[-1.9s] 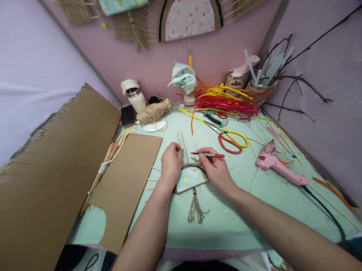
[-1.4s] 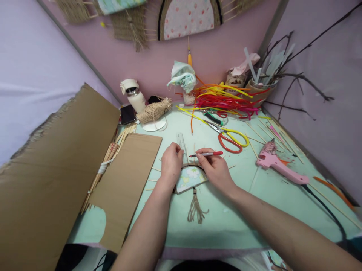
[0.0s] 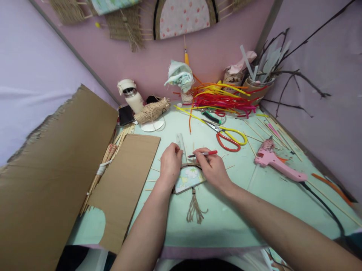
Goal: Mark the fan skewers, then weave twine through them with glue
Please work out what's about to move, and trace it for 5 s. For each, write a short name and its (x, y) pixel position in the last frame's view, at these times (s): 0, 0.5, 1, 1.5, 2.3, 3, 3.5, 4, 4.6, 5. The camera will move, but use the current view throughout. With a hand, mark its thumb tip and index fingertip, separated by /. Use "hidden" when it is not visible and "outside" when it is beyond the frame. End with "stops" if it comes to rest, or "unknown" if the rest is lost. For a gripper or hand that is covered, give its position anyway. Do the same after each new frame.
red marker pen: (203, 154) (202, 154) (202, 154) (201, 154) (206, 152) (205, 174) (209, 155) (213, 156) (206, 169) (206, 168)
clear plastic ruler: (182, 149) (182, 149) (182, 149) (181, 149) (180, 146) (183, 142) (184, 145) (187, 148) stops
left hand: (180, 151)/(180, 152) (181, 151)/(181, 152) (181, 151)/(181, 152) (181, 151)/(181, 152) (179, 148)/(178, 149) (182, 144)/(182, 145) (182, 149)/(182, 149) (185, 151)/(186, 152) stops
right hand: (197, 152)/(194, 159) (197, 152)/(195, 163) (196, 152)/(194, 164) (197, 153)/(195, 164) (200, 149)/(196, 157) (206, 178)/(194, 175) (202, 155)/(196, 151) (205, 155)/(200, 152) (203, 184)/(196, 168) (202, 184)/(196, 165)

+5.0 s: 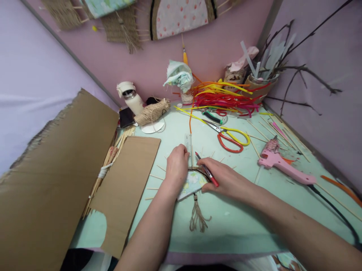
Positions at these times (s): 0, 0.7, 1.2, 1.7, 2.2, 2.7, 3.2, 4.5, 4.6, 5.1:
red marker pen: (207, 170) (212, 161) (211, 161) (210, 161) (210, 161) (210, 161) (210, 161) (212, 160) (215, 159) (210, 163)
left hand: (186, 154)/(188, 155) (187, 153)/(188, 154) (187, 153)/(188, 154) (186, 153)/(188, 154) (187, 154)/(188, 154) (186, 153)/(188, 154) (186, 153)/(188, 154) (186, 153)/(188, 154) (187, 153)/(188, 154) (180, 145)/(180, 147)
right hand: (203, 187)/(197, 167) (204, 157)/(199, 162) (203, 157)/(199, 164) (202, 157)/(197, 162) (202, 157)/(197, 163) (203, 158)/(198, 163) (203, 157)/(197, 162) (204, 156)/(199, 162) (208, 154)/(202, 158) (205, 179)/(202, 171)

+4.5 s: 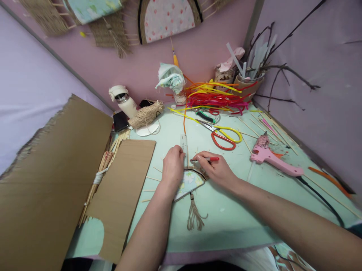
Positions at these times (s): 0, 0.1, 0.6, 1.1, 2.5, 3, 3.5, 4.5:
red marker pen: (205, 160) (208, 158) (204, 162) (204, 162) (202, 164) (203, 163) (213, 155) (208, 155)
left hand: (181, 154)/(183, 155) (182, 154)/(183, 155) (174, 146)/(174, 148) (181, 147)/(182, 148) (182, 149)/(183, 149) stops
right hand: (198, 155)/(193, 162) (201, 154)/(195, 158) (200, 179)/(197, 171) (201, 175)/(197, 171) (200, 175)/(196, 172) (200, 176)/(197, 172) (204, 153)/(197, 155) (201, 152)/(199, 157)

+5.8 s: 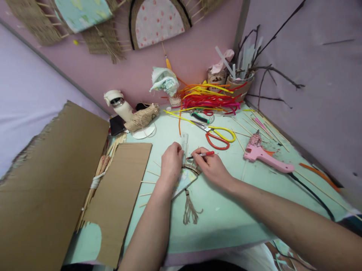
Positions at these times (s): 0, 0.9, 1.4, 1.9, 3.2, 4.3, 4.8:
red marker pen: (201, 155) (201, 156) (200, 156) (200, 156) (188, 174) (199, 157) (198, 159)
clear plastic ruler: (184, 150) (184, 150) (184, 150) (184, 149) (150, 147) (173, 145) (175, 145)
semicircular fan with skewers and tassel: (184, 179) (184, 179) (184, 179) (184, 179) (176, 184) (177, 181) (178, 182)
left hand: (181, 151)/(182, 152) (181, 151)/(182, 152) (180, 152)/(181, 152) (180, 152)/(182, 152) (150, 144)/(144, 145) (175, 151)/(173, 145) (177, 151)/(175, 146)
right hand: (194, 154)/(193, 159) (194, 154)/(193, 160) (194, 153)/(192, 159) (194, 154)/(192, 160) (188, 180)/(175, 177) (196, 163)/(194, 167) (195, 166)/(191, 169)

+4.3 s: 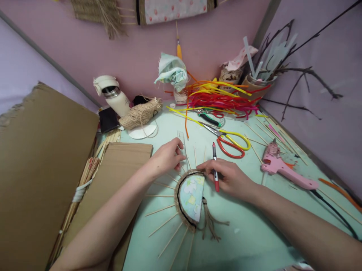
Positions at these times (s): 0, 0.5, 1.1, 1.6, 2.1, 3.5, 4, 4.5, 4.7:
red marker pen: (215, 167) (214, 170) (213, 170) (213, 169) (213, 170) (212, 170) (209, 173) stops
right hand: (211, 174)/(211, 180) (210, 177)/(206, 181) (210, 176)/(206, 181) (210, 177)/(204, 180) (209, 177)/(204, 180) (206, 178)/(204, 181) (204, 186)/(199, 180) stops

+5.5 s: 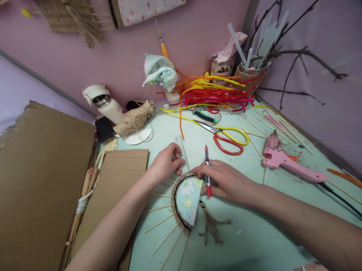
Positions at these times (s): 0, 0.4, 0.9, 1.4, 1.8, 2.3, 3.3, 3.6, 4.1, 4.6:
red marker pen: (208, 171) (216, 168) (211, 164) (210, 164) (210, 164) (209, 164) (210, 163) (210, 163) (212, 162) (211, 166)
right hand: (201, 189)/(197, 179) (207, 169)/(197, 165) (203, 163)/(198, 164) (202, 163)/(197, 165) (202, 164)/(197, 165) (202, 163)/(197, 165) (203, 162)/(198, 165) (203, 162)/(198, 165) (204, 161)/(200, 165) (200, 193)/(202, 176)

